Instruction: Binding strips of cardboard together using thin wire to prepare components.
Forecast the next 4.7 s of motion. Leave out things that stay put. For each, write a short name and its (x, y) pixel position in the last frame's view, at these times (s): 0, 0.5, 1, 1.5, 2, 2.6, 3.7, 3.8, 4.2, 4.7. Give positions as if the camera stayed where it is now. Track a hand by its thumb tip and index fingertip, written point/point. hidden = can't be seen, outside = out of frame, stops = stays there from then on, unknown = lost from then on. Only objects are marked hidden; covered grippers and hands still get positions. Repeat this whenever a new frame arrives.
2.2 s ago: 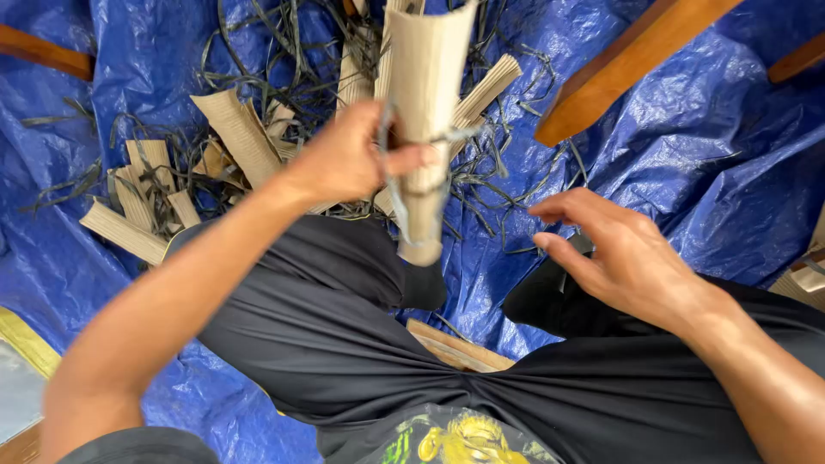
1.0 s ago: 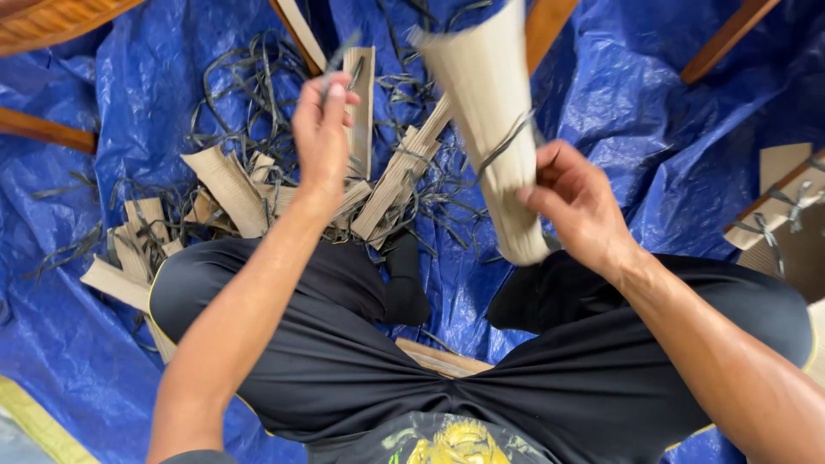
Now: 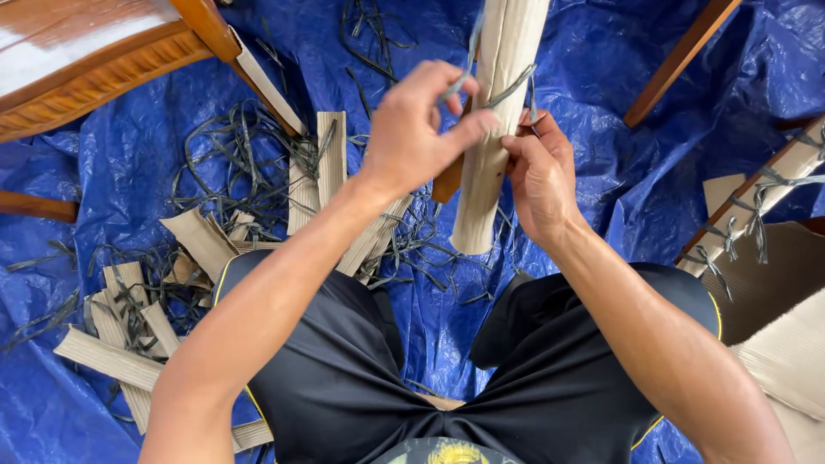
long curled cardboard strip: (501, 90) (498, 79) (490, 73) (493, 58) (495, 54) (513, 17) (523, 17) (525, 12) (514, 10) (502, 10)
grey plastic twine piece: (496, 93) (400, 129) (422, 83) (454, 19) (478, 41) (486, 49) (568, 88) (623, 136) (596, 131) (552, 124)
left hand: (485, 107)/(465, 79) (401, 132)/(383, 133) (476, 119)/(461, 52) (498, 87)/(473, 17) (499, 77)/outside (494, 76)/outside (548, 19)/outside (548, 27)/outside (549, 11)/outside (536, 27)/outside
right hand: (509, 140)/(514, 120) (504, 121)/(508, 112) (516, 96)/(512, 103) (509, 89)/(517, 86) (513, 69)/(506, 70) (495, 49)/(488, 57) (654, 37)/(642, 50) (676, 47)/(663, 56) outside outside

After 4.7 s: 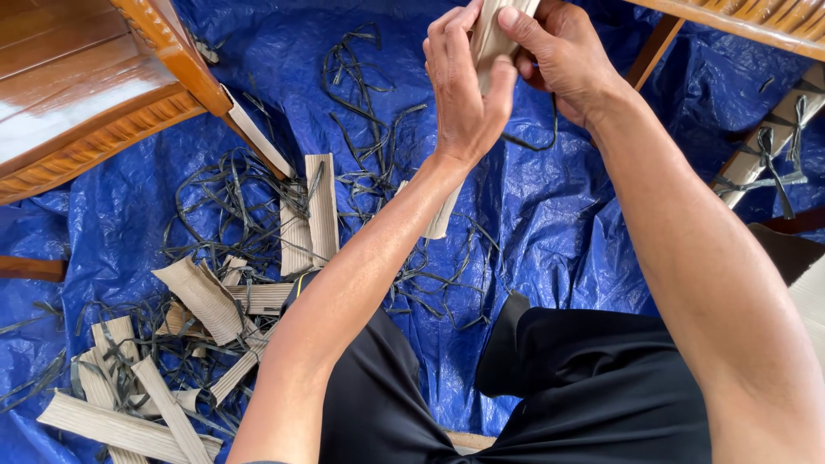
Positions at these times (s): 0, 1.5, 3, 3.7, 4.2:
long curled cardboard strip: (495, 45) (489, 72) stops
grey plastic twine piece: (531, 144) (543, 61) (504, 35) (500, 10) (514, 16)
left hand: (509, 61)/(478, 3) (455, 19)/(459, 21) (485, 19)/(472, 16) outside outside
right hand: (505, 12)/(500, 29) (525, 24)/(518, 12) (512, 33)/(513, 24) (538, 27)/(547, 40) (564, 7)/(569, 17)

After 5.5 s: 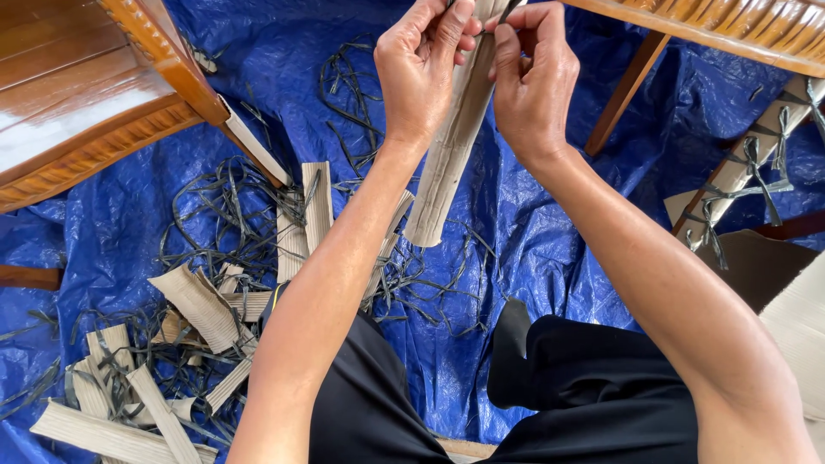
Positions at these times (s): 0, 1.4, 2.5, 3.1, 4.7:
grey plastic twine piece: (496, 18) (483, 40) (465, 40) (459, 28) hidden
left hand: (468, 7)/(474, 1) (479, 41)/(480, 24) (470, 47)/(442, 27) (475, 61)/(466, 40) (432, 84)/(417, 71)
right hand: (499, 24)/(507, 27) (492, 44)/(492, 27) (489, 48)/(483, 24) (481, 46)/(485, 31) (518, 68)/(539, 81)

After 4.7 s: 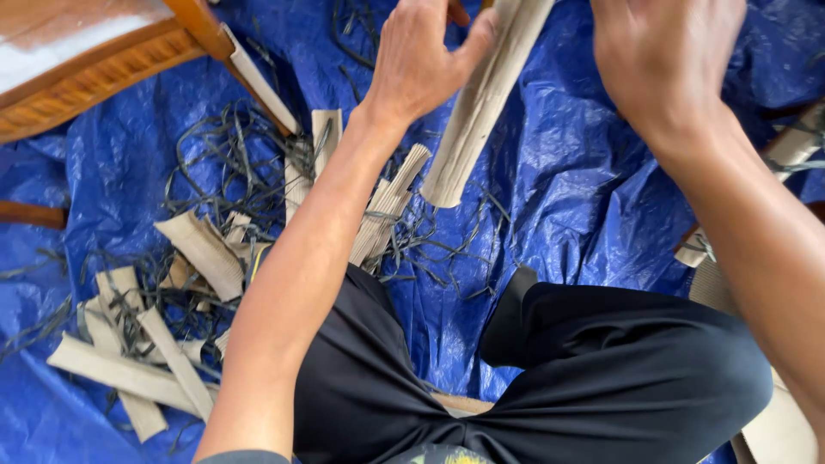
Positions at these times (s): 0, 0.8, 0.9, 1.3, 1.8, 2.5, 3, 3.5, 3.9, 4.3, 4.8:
grey plastic twine piece: hidden hidden hidden (404, 123) (497, 136) (554, 61) (575, 58) (603, 18) (556, 59) (566, 46) (554, 64)
left hand: (488, 19)/(471, 1) (367, 208)/(367, 206) (360, 206)/(357, 195) (394, 149)/(400, 157) (496, 126)/(507, 136) (513, 1)/(538, 37) (482, 7)/outside (514, 18)/outside (563, 62)/(569, 5) (564, 22)/outside (529, 40)/(514, 43)
right hand: (604, 3)/(626, 22) (508, 245)/(516, 231) (506, 243)/(515, 231) (505, 212)/(508, 205) (513, 160)/(509, 159) (561, 45)/(551, 53) (586, 59)/(574, 39) (581, 30)/(572, 25) (556, 36)/(562, 26) (550, 43)/(542, 41) (536, 57)/(548, 44)

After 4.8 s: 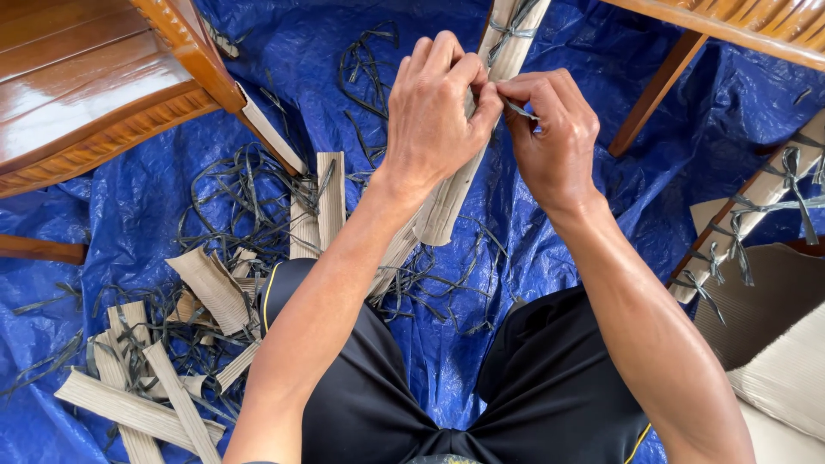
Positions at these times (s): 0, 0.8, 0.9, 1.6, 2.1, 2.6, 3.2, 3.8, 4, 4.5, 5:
grey plastic twine piece: (513, 106) (501, 74) (504, 72) (497, 68) (507, 91) (506, 74) (521, 58) (509, 80) (515, 78) (518, 80) (510, 76)
left hand: (488, 86)/(475, 89) (438, 42)/(441, 51) (436, 38)/(437, 45) (439, 40)/(441, 50) (500, 84)/(500, 74) (497, 76)/(496, 58) (483, 81)/(490, 61) (496, 83)/(487, 75) (497, 82)/(490, 78) (494, 72)/(497, 64) (476, 67)/(470, 58)
right hand: (497, 99)/(505, 89) (549, 71)/(543, 88) (552, 69)/(545, 85) (523, 64)/(526, 79) (502, 73)/(502, 66) (494, 77)/(496, 81) (502, 71)/(498, 71) (512, 80)/(514, 71) (516, 77)/(524, 71) (512, 72)/(525, 75) (535, 79)/(545, 79)

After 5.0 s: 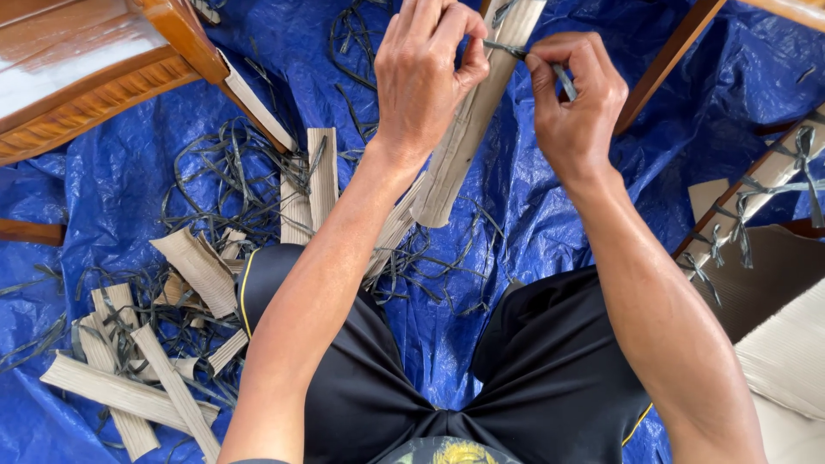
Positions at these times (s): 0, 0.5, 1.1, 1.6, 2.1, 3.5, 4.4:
grey plastic twine piece: hidden hidden (468, 248) (527, 183) (516, 99) (518, 92) (445, 68)
left hand: (476, 41)/(470, 32) (415, 178)/(406, 178) (468, 262)/(467, 256) (520, 208)/(530, 200) (435, 53)/(445, 30) (435, 63)/(431, 63) (426, 62)/(431, 63)
right hand: (538, 54)/(548, 55) (550, 138)/(567, 133) (561, 161)/(572, 151) (557, 137)/(552, 153) (560, 108)/(546, 140) (547, 113)/(555, 123) (501, 105)/(498, 79)

